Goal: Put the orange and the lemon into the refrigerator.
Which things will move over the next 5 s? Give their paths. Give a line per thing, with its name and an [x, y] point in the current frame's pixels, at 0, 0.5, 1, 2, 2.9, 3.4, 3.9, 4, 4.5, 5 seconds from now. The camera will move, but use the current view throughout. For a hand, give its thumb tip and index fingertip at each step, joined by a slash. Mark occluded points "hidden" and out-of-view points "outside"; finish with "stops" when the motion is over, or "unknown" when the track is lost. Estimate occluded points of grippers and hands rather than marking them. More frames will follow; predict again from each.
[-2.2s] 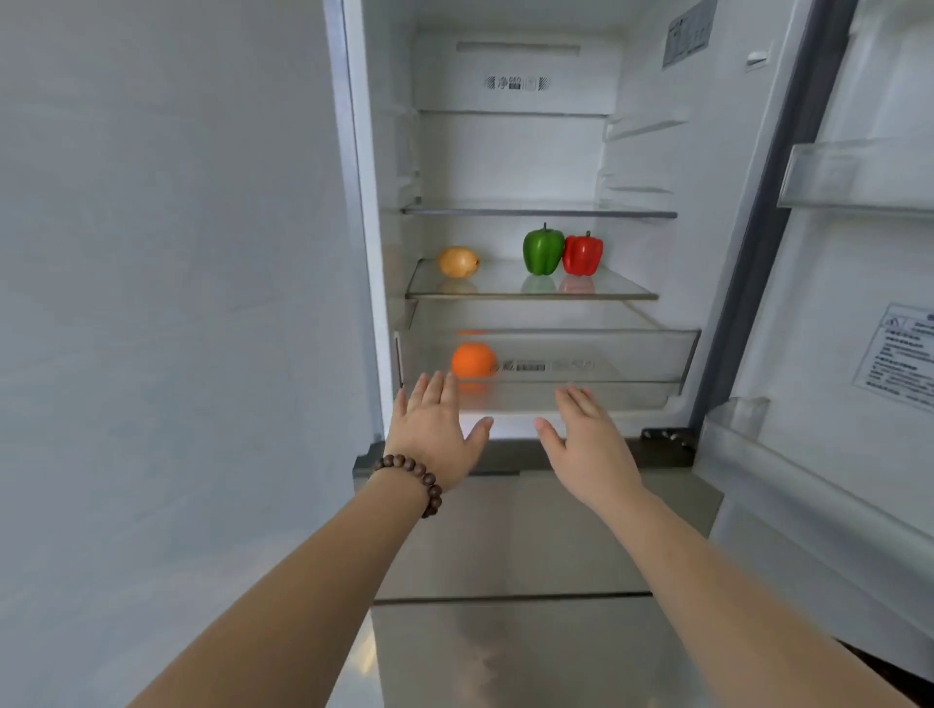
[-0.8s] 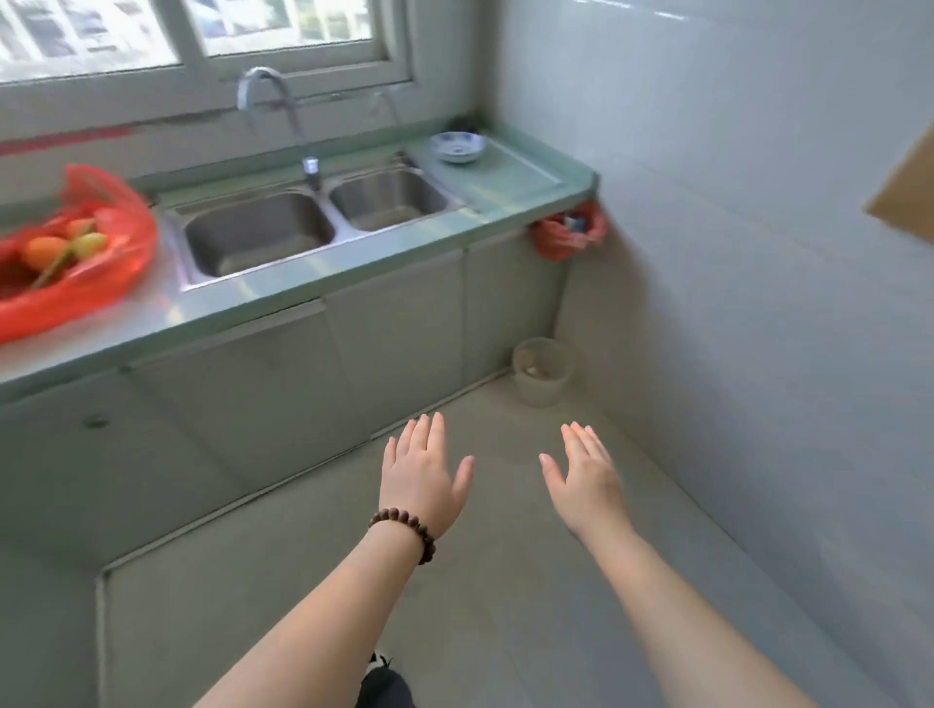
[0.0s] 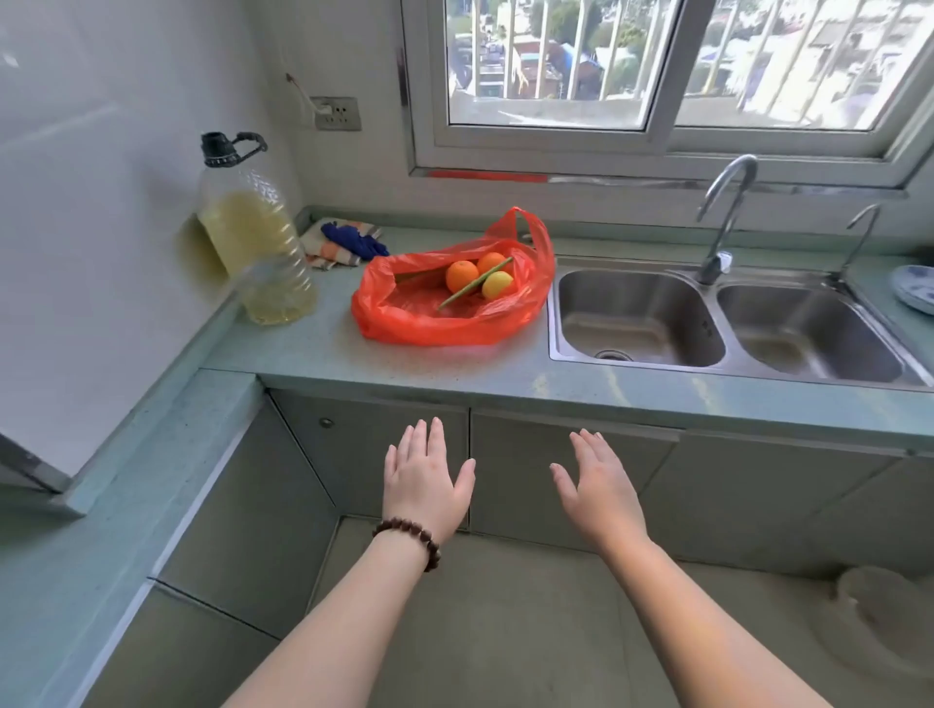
orange: [461, 276] [461, 276] [461, 276] [457, 271] [584, 264] [882, 509] hidden hidden hidden hidden
yellow lemon: [498, 286] [498, 286] [498, 286] [491, 280] [629, 290] outside hidden hidden hidden hidden
left hand: [467, 453]/[432, 411] [456, 308]/[428, 286] [466, 266]/[453, 246] [466, 276]/[446, 252] [586, 272]/[581, 240] [876, 534]/[907, 469] unknown
right hand: [557, 460]/[575, 429] [515, 309]/[528, 291] [484, 278]/[498, 260] [479, 285]/[501, 262] [607, 289]/[661, 275] [898, 590]/outside unknown

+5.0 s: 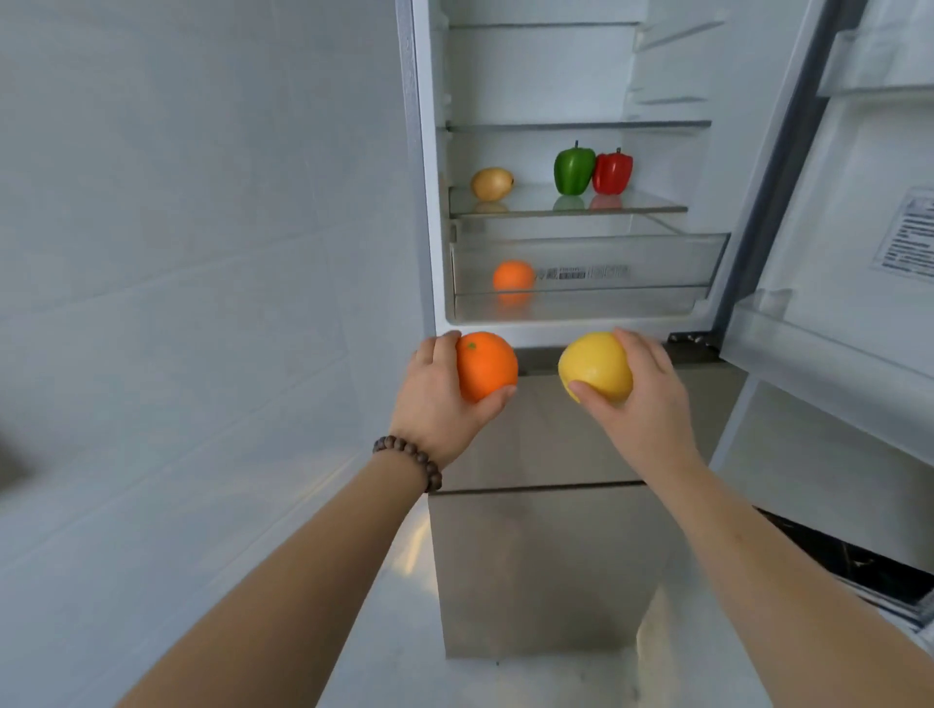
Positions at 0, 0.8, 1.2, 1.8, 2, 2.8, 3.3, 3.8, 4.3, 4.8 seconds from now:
orange: [485, 365] [549, 214] [557, 262] [554, 286] stops
yellow lemon: [595, 368] [617, 185] [634, 202] [631, 209] [620, 223] [609, 273] [621, 270] stops
left hand: [512, 388]/[459, 333] [557, 225]/[544, 190] [554, 263]/[561, 244] [555, 266]/[565, 247] [571, 226]/[560, 220] [548, 231]/[525, 217] [546, 230]/[525, 218] [544, 237]/[529, 210] [540, 309]/[516, 271] [461, 552]/[407, 521]
right hand: [572, 385]/[611, 332] [602, 196]/[629, 150] [616, 213]/[639, 168] [614, 218]/[634, 175] [607, 229]/[612, 190] [605, 279]/[590, 257] [599, 251]/[594, 236] [622, 222]/[630, 204] [624, 296]/[628, 271] [527, 506]/[516, 467]

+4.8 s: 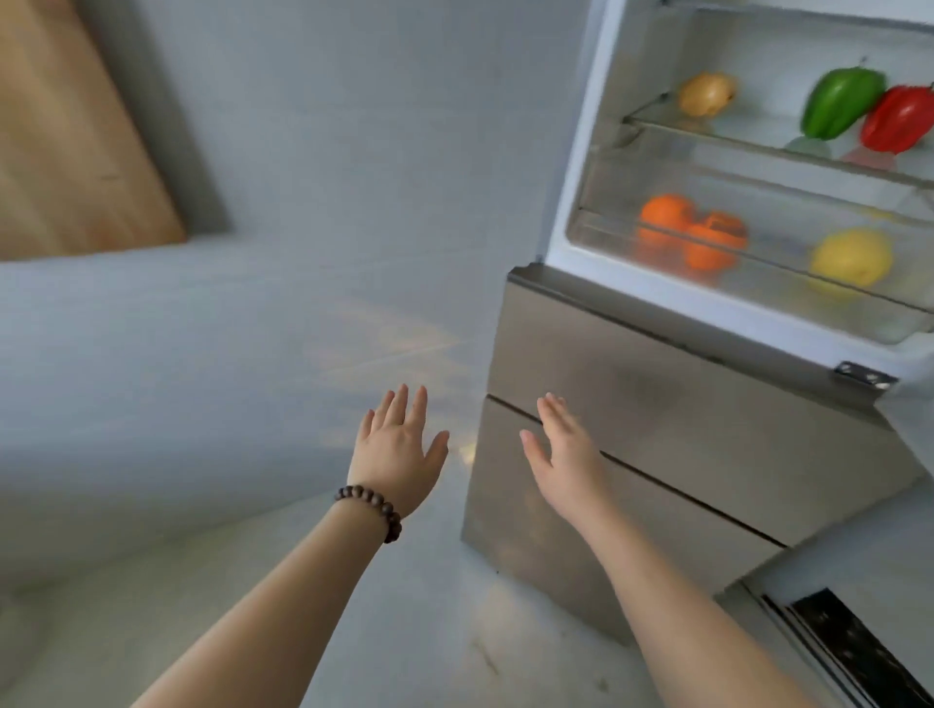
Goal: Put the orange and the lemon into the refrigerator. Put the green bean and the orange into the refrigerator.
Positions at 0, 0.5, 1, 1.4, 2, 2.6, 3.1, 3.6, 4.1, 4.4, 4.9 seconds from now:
left hand: [443, 426]/[418, 379] outside unknown
right hand: [525, 428]/[541, 394] [90, 649]/[110, 578] unknown

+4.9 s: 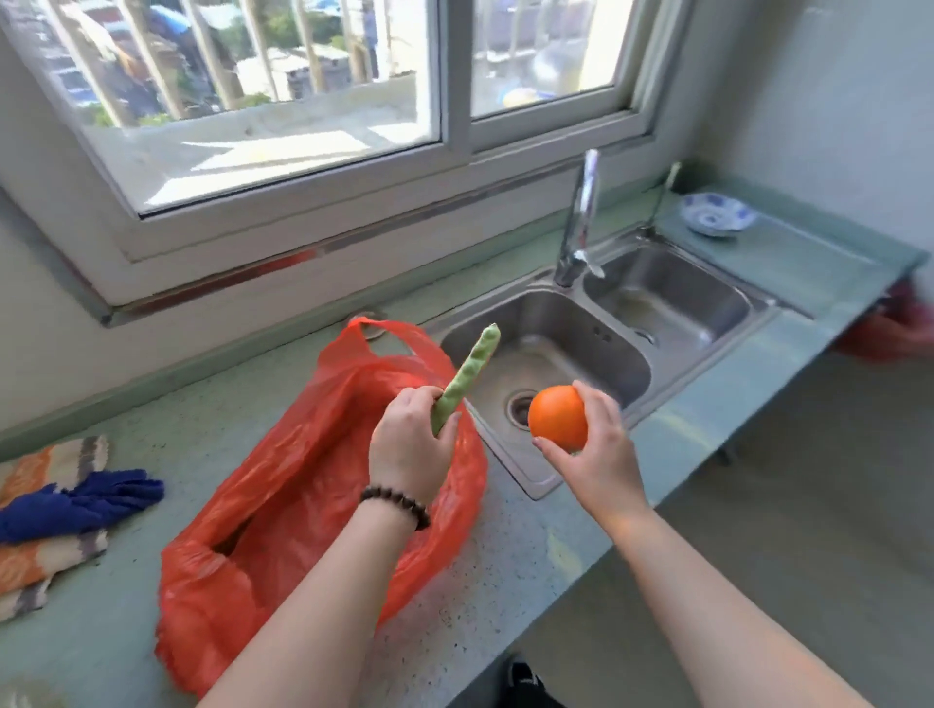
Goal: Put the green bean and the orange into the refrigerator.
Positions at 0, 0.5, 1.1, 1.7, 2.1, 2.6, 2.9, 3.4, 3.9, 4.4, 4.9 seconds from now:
green bean pod: [463, 381] [857, 520] outside hidden hidden hidden hidden hidden hidden hidden hidden
orange: [559, 418] outside outside hidden hidden hidden hidden hidden hidden hidden hidden
left hand: [455, 412]/[443, 397] [816, 542]/[804, 514] outside unknown
right hand: [535, 439]/[573, 381] [893, 634]/outside outside unknown

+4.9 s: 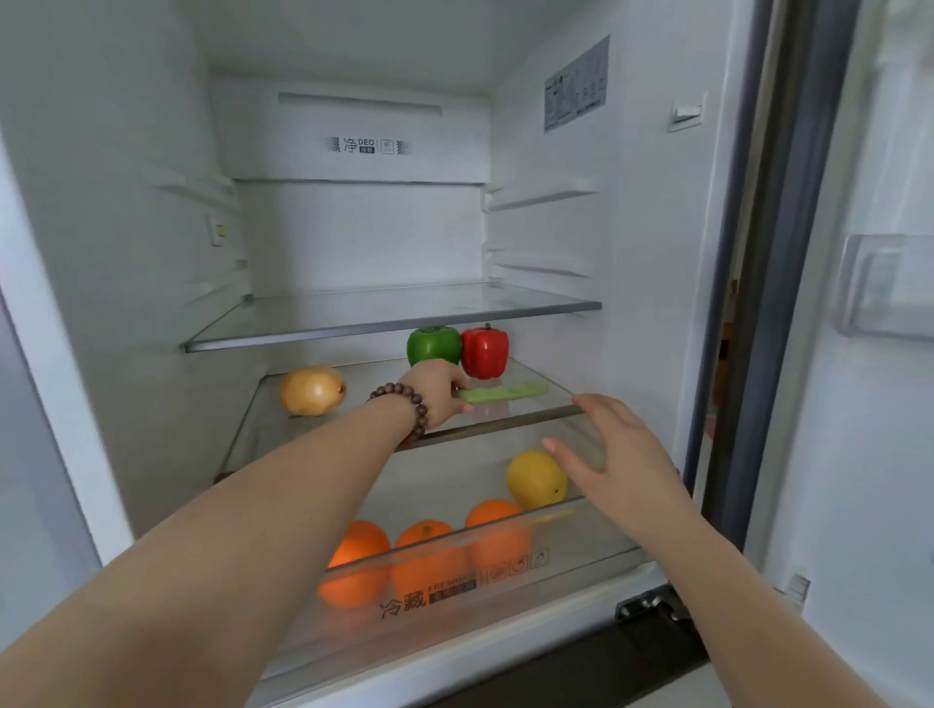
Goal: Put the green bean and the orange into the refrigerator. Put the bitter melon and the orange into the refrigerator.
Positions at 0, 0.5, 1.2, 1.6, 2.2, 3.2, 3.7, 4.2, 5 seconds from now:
left hand: [472, 405]/[467, 390] [469, 389]/[451, 373] [409, 500]/[371, 445] outside unknown
right hand: [549, 436]/[572, 386] [558, 449]/[577, 397] [552, 506]/[567, 444] outside/[565, 642] unknown

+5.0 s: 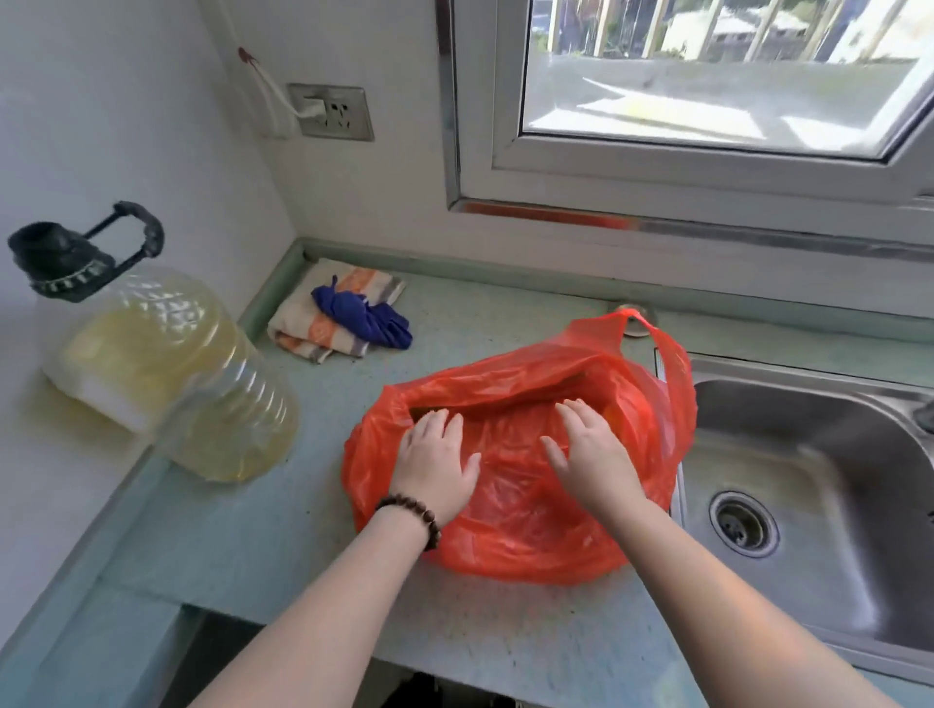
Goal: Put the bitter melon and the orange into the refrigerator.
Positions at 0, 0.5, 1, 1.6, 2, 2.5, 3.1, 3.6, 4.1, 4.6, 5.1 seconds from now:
green bitter melon: hidden [479, 379] [472, 377] [473, 374] [460, 334] [470, 345] [497, 334] [525, 324] [521, 317] [537, 318] [647, 345]
orange: hidden hidden hidden hidden hidden hidden [625, 431] [625, 431] [639, 434] [644, 421] [761, 469]
red plastic bag: [518, 460] [512, 446] [505, 444] [488, 437] [480, 439] [480, 439] [495, 444] [507, 446] [530, 432] stops
left hand: [476, 445]/[456, 405] [459, 397]/[433, 350] [434, 408]/[410, 362] [418, 389]/[384, 345] [444, 329]/[394, 277] [492, 347]/[472, 319] [518, 337]/[500, 308] [543, 330]/[529, 296] [539, 321]/[524, 291] [556, 323]/[539, 291] [681, 348]/[661, 310]
right hand: [545, 432]/[560, 398] [508, 367]/[524, 337] [449, 385]/[456, 353] [459, 393]/[459, 351] [457, 363]/[473, 317] [494, 392]/[526, 331] [596, 456]/[652, 406] [611, 457]/[655, 416] [615, 454]/[632, 402] [610, 441]/[652, 389] [706, 470]/[794, 432]

